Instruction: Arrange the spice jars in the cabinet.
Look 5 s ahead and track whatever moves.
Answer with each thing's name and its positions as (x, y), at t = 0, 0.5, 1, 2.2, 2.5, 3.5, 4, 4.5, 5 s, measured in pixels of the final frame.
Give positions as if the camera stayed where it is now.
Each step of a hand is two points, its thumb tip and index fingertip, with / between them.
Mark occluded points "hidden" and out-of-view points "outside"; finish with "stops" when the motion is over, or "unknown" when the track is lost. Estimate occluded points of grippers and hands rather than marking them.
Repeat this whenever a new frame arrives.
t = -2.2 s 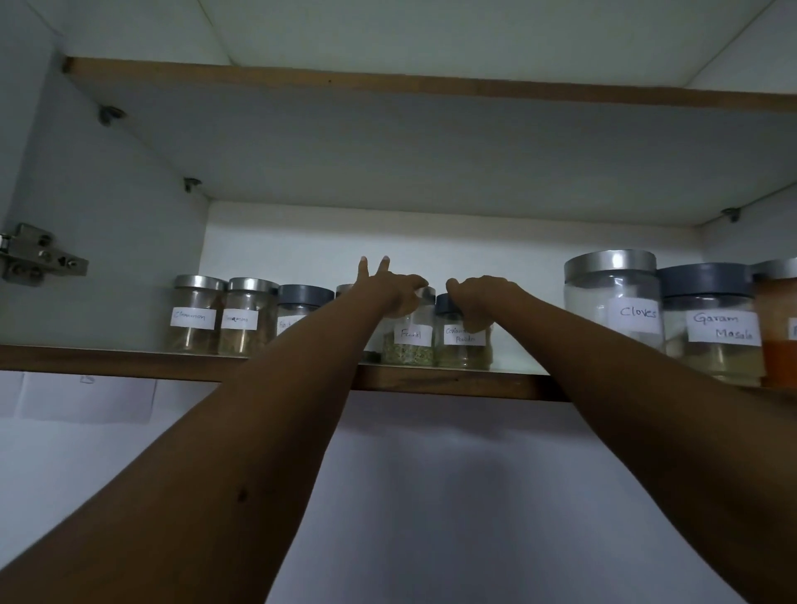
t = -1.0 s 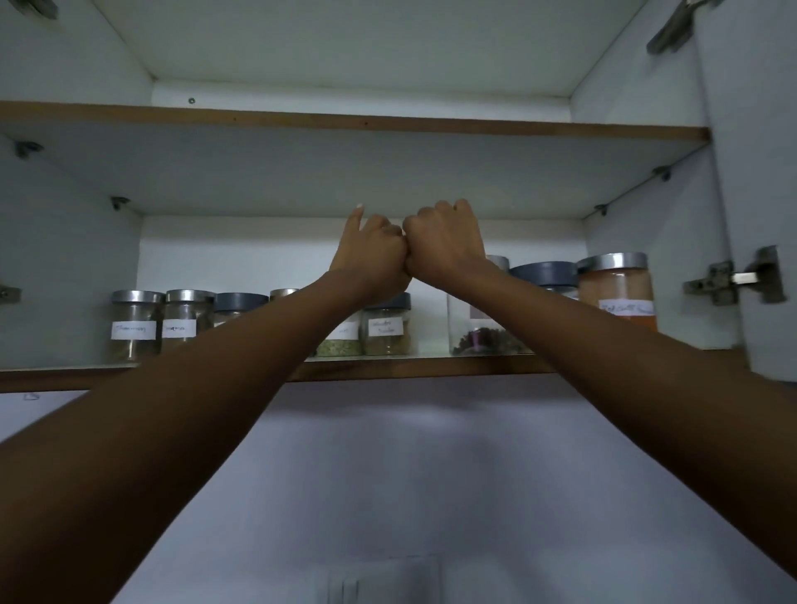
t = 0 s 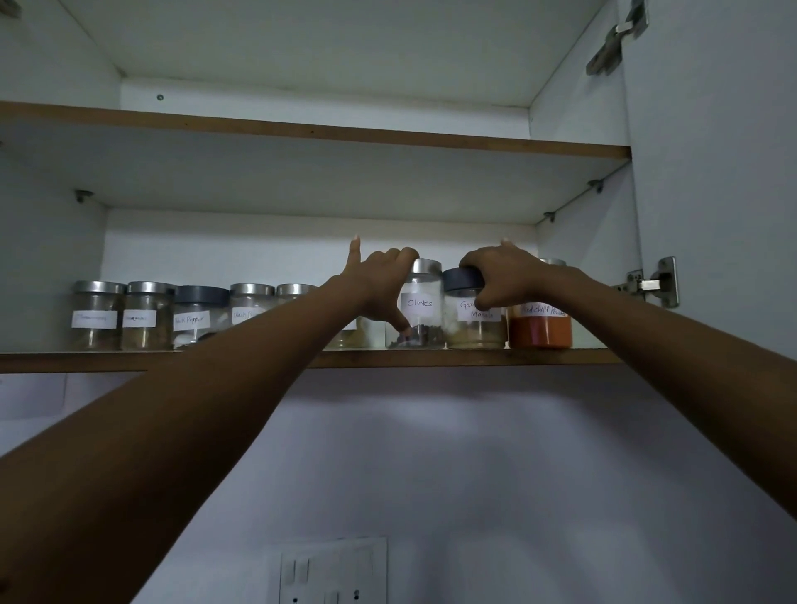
cloves jar with silver lid: (417, 305) (403, 310) (396, 314) (387, 316) stops
garam masala jar with dark lid: (474, 310) (454, 316) (441, 318) (430, 318) stops
red chilli powder jar: (539, 311) (539, 311) (539, 311) (539, 311) (539, 311) (518, 309) (481, 316) (475, 318) (472, 318)
left hand: (414, 331)/(411, 258) (386, 277)/(400, 265) (382, 288)/(389, 280) (408, 301)/(394, 272) (461, 345)/(435, 347) (467, 356)/(444, 342) (467, 356)/(427, 352) stops
right hand: (475, 298)/(467, 279) (453, 299)/(448, 286) (430, 298)/(434, 292) (420, 295)/(426, 282) (427, 278)/(420, 265) (528, 337)/(514, 268) (486, 328)/(476, 282) (478, 320)/(475, 288) (480, 319)/(475, 287)

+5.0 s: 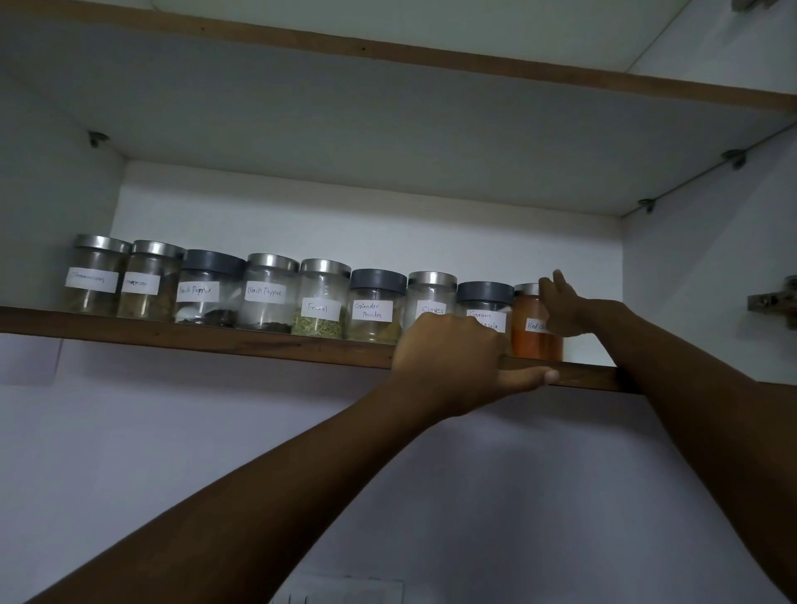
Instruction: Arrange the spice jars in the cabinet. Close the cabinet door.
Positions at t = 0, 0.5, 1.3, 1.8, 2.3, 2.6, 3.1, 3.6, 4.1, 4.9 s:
wooden cabinet door: outside outside outside outside outside outside outside outside outside (592, 120)
left hand: (553, 369)/(495, 355) (550, 374)/(493, 364) (764, 521)/(677, 465) unknown
right hand: (547, 325)/(542, 285) (596, 295)/(583, 281) unknown

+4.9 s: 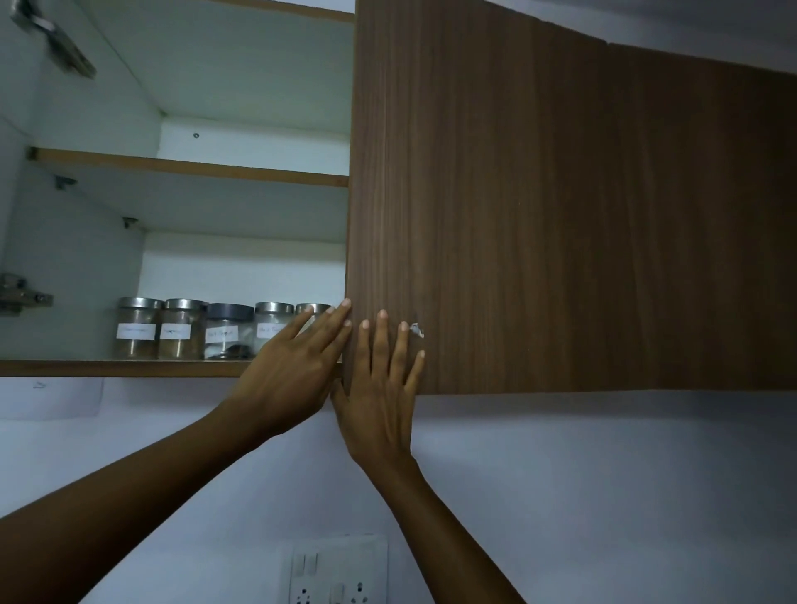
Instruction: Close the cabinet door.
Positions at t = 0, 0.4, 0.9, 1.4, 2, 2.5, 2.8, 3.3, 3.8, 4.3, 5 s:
wooden cabinet door: (15, 112) (15, 112) (15, 112) (15, 112) (15, 112) (15, 112) outside outside outside outside (139, 178)
left hand: (320, 380)/(338, 326) (324, 386)/(338, 334) (333, 390)/(342, 340) (303, 409)/(312, 376) outside unknown
right hand: (331, 382)/(372, 325) (329, 378)/(367, 330) (334, 381)/(366, 331) (312, 402)/(346, 358) (6, 401)/(44, 346) outside unknown

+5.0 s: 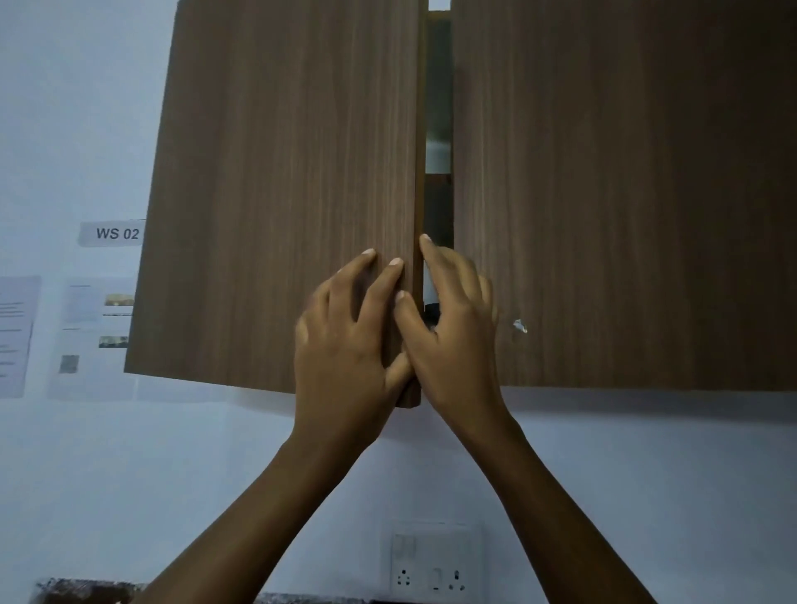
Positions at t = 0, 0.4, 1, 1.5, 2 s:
wooden cabinet door: (286, 193) (292, 202) (296, 222) (295, 239) (295, 239)
left hand: (417, 322)/(392, 260) (442, 336)/(420, 279) (457, 349)/(433, 305) (458, 367)/(436, 323) (442, 395)/(430, 342)
right hand: (397, 286)/(418, 234) (431, 308)/(470, 262) (445, 345)/(506, 297) (447, 357)/(490, 315) (455, 376)/(485, 326)

